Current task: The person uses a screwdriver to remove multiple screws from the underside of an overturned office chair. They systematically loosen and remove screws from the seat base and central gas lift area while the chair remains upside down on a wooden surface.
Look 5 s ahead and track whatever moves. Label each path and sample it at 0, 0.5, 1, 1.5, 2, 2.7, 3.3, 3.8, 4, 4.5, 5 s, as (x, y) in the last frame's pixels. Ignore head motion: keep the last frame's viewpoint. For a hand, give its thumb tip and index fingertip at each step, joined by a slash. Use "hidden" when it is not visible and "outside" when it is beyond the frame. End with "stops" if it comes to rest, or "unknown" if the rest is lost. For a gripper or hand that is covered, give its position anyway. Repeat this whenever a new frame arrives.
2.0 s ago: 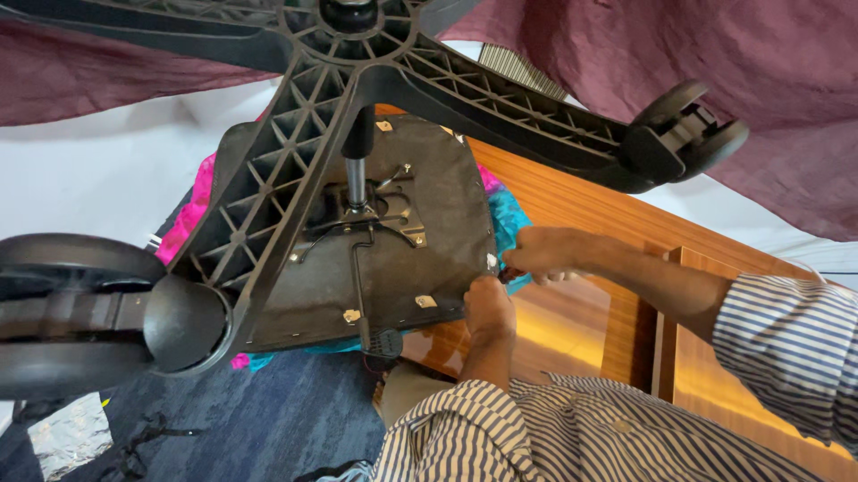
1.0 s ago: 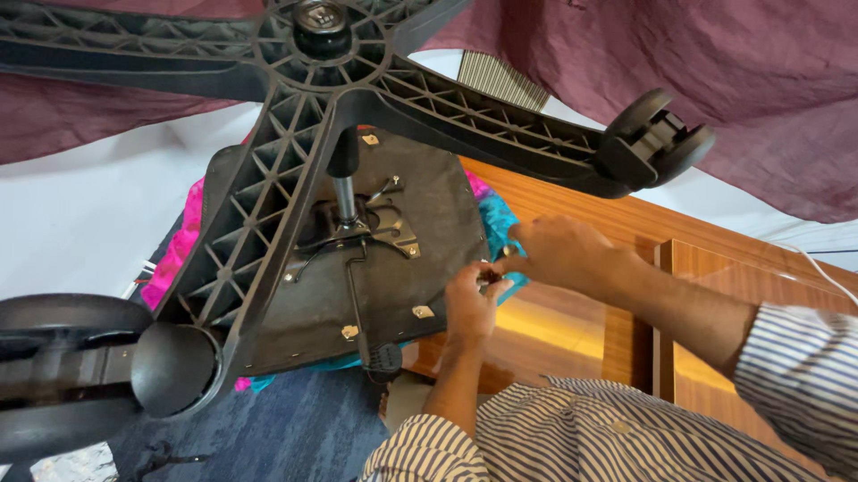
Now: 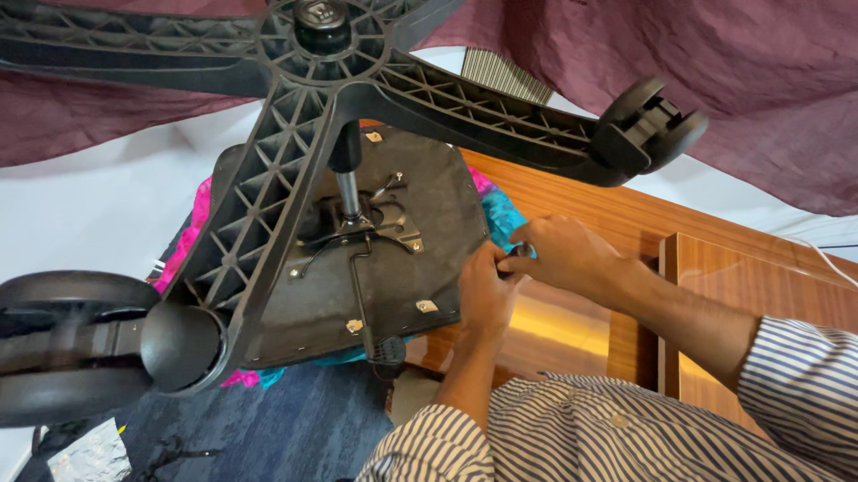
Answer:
screwdriver with dark red handle: (507, 266) (511, 268) (512, 262) (510, 258) (516, 260) (516, 260) (514, 258) (518, 258) (523, 259) (522, 256) (515, 261)
left hand: (527, 272)/(505, 261) (533, 276)/(510, 263) (535, 269)/(516, 250) (533, 270)/(509, 254) (534, 262)/(518, 251) (530, 261)/(527, 240) (529, 259)/(515, 248) (525, 257)/(520, 241) (531, 259)/(531, 240) (528, 261)/(522, 236) (516, 275)/(502, 256)
right hand: (512, 269)/(521, 251) (516, 265)/(525, 258) (527, 262)/(512, 251) (519, 259)/(529, 248) (520, 246)/(552, 252) (521, 263)/(513, 250) (520, 244)/(547, 243) (520, 244)/(552, 252) (522, 267)/(514, 254) (531, 256)/(519, 247) (522, 267)/(520, 249)

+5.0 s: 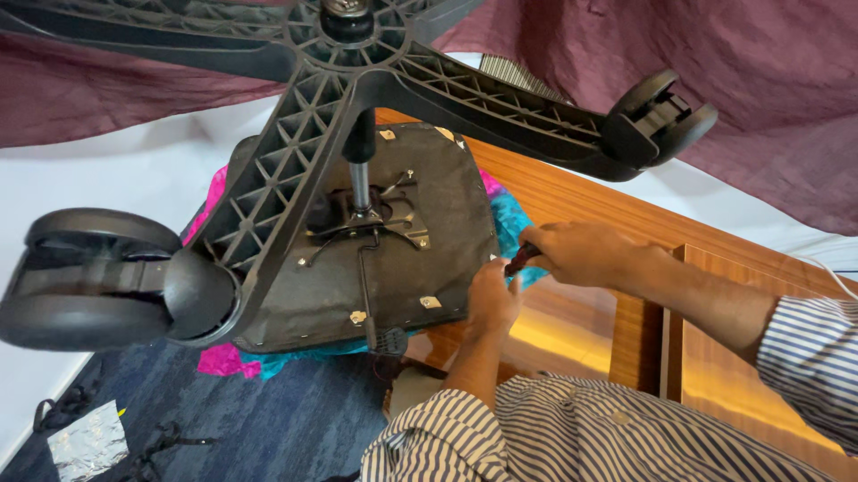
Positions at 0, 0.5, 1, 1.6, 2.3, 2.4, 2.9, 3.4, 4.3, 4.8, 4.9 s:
screwdriver with dark red handle: (519, 261) (523, 272) (519, 274) (519, 280) (527, 277) (531, 277) (524, 291) (528, 284) (523, 276) (513, 272) (511, 271)
left hand: (519, 276)/(506, 257) (516, 288)/(500, 287) (506, 282)/(502, 286) (508, 290)/(508, 291) (514, 291)/(510, 291) (515, 291)/(510, 291) (506, 290)/(509, 292) (515, 297)/(510, 292) (520, 294)/(508, 289) (524, 268)/(506, 262) (518, 267)/(508, 261)
right hand: (526, 265)/(525, 248) (519, 260)/(550, 255) (536, 280)/(530, 269) (541, 291)/(513, 275) (525, 263)/(524, 284) (533, 259)/(532, 285) (530, 296)/(533, 288) (523, 267)/(527, 291) (539, 272)/(515, 274) (500, 265)/(528, 283) (512, 273)/(521, 267)

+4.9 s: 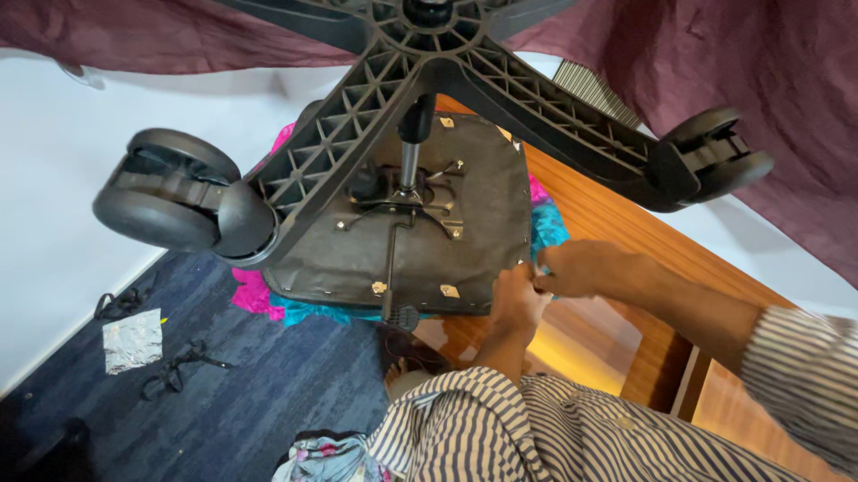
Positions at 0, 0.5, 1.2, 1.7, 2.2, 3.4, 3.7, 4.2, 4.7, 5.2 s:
screwdriver with dark red handle: (542, 285) (543, 282) (550, 277) (548, 273) (554, 257) (523, 237) (462, 249) (429, 245) stops
left hand: (549, 284)/(540, 275) (557, 286)/(542, 276) (551, 285)/(550, 267) (551, 280)/(553, 255) (567, 266)/(556, 252) (468, 255)/(458, 232) (413, 258)/(399, 233) (421, 278)/(401, 260) (426, 274)/(410, 251) (424, 274)/(411, 249)
right hand: (542, 287)/(552, 283) (542, 275)/(559, 293) (541, 290)/(530, 257) (551, 281)/(542, 267) (559, 254)/(574, 249) (529, 247)/(518, 228) (466, 261)/(460, 239) (419, 261)/(416, 244) stops

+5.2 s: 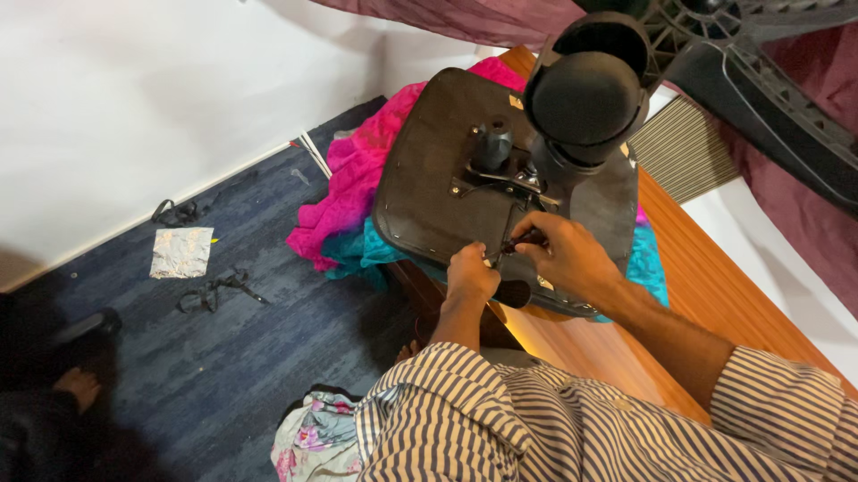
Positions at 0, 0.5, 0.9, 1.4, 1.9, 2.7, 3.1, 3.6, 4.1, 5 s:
screwdriver with dark red handle: (512, 245) (513, 245) (508, 240) (506, 230) (508, 230) (510, 226) (510, 222) (514, 222) (510, 217) (515, 227)
left hand: (490, 272)/(482, 246) (486, 268)/(484, 244) (516, 252)/(509, 228) (520, 247)/(505, 223) (531, 247)/(510, 224) (530, 242)/(511, 215) (529, 239)/(511, 216) (529, 237)/(511, 215) (523, 229)/(513, 201) (532, 241)/(524, 201)
right hand: (518, 251)/(518, 237) (525, 242)/(529, 234) (514, 260)/(501, 231) (520, 231)/(529, 225) (517, 229)/(508, 217) (521, 233)/(495, 218) (519, 235)/(500, 213) (528, 204)/(535, 208) (518, 205)/(534, 205) (515, 239)/(506, 223)

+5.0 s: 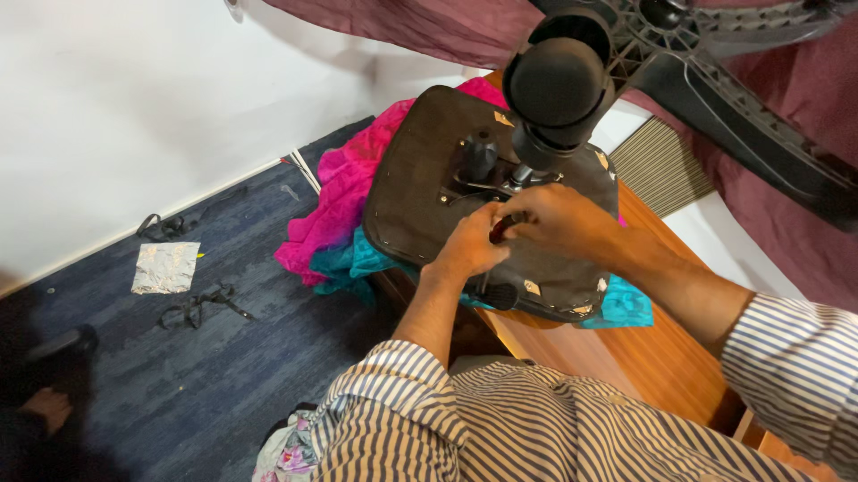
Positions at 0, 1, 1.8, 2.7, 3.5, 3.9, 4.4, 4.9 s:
screwdriver with dark red handle: (500, 229) (502, 226) (493, 237) (482, 249) (491, 247) (479, 254) stops
left hand: (517, 243)/(509, 205) (510, 239)/(507, 195) (474, 259)/(475, 226) (477, 259)/(472, 260) (482, 270)/(472, 263) (480, 264)/(470, 264) (488, 262)/(474, 262) (477, 270)/(469, 264)
right hand: (500, 238)/(492, 224) (497, 219)/(493, 201) (520, 248)/(501, 227) (479, 246)/(485, 231) (488, 238)/(506, 250) (507, 259)/(478, 243) (479, 235)/(511, 248) (481, 232)/(506, 228)

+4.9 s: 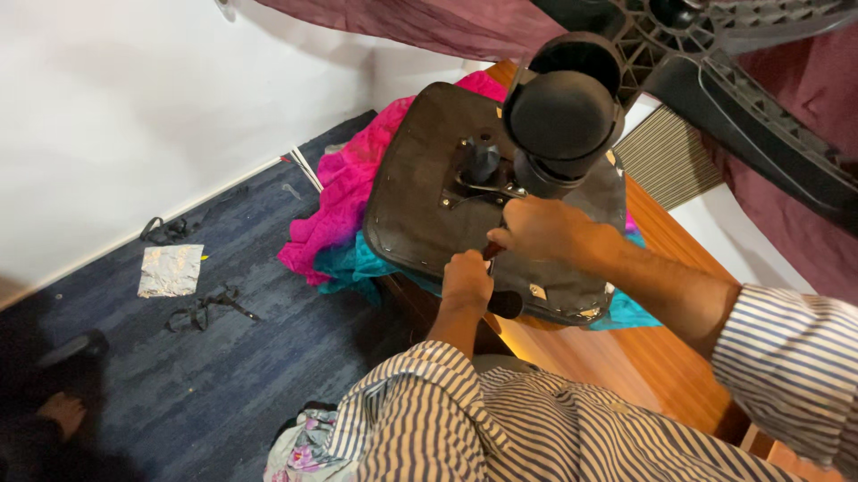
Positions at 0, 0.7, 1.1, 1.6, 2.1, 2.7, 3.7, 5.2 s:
screwdriver with dark red handle: (491, 252) (490, 250) (491, 232) (498, 228) (500, 232) stops
left hand: (486, 273)/(478, 267) (511, 259)/(488, 241) (515, 247)/(489, 227) (516, 250)/(495, 226) (516, 249)/(503, 224) (513, 252)/(502, 229) (508, 254)/(499, 228) (505, 260)/(497, 238)
right hand: (492, 237)/(517, 233) (495, 243)/(501, 224) (493, 227)/(500, 207) (509, 229)/(510, 220) (511, 238)/(495, 226) (516, 228)/(523, 223) (509, 243)/(499, 214) (506, 236)/(519, 219)

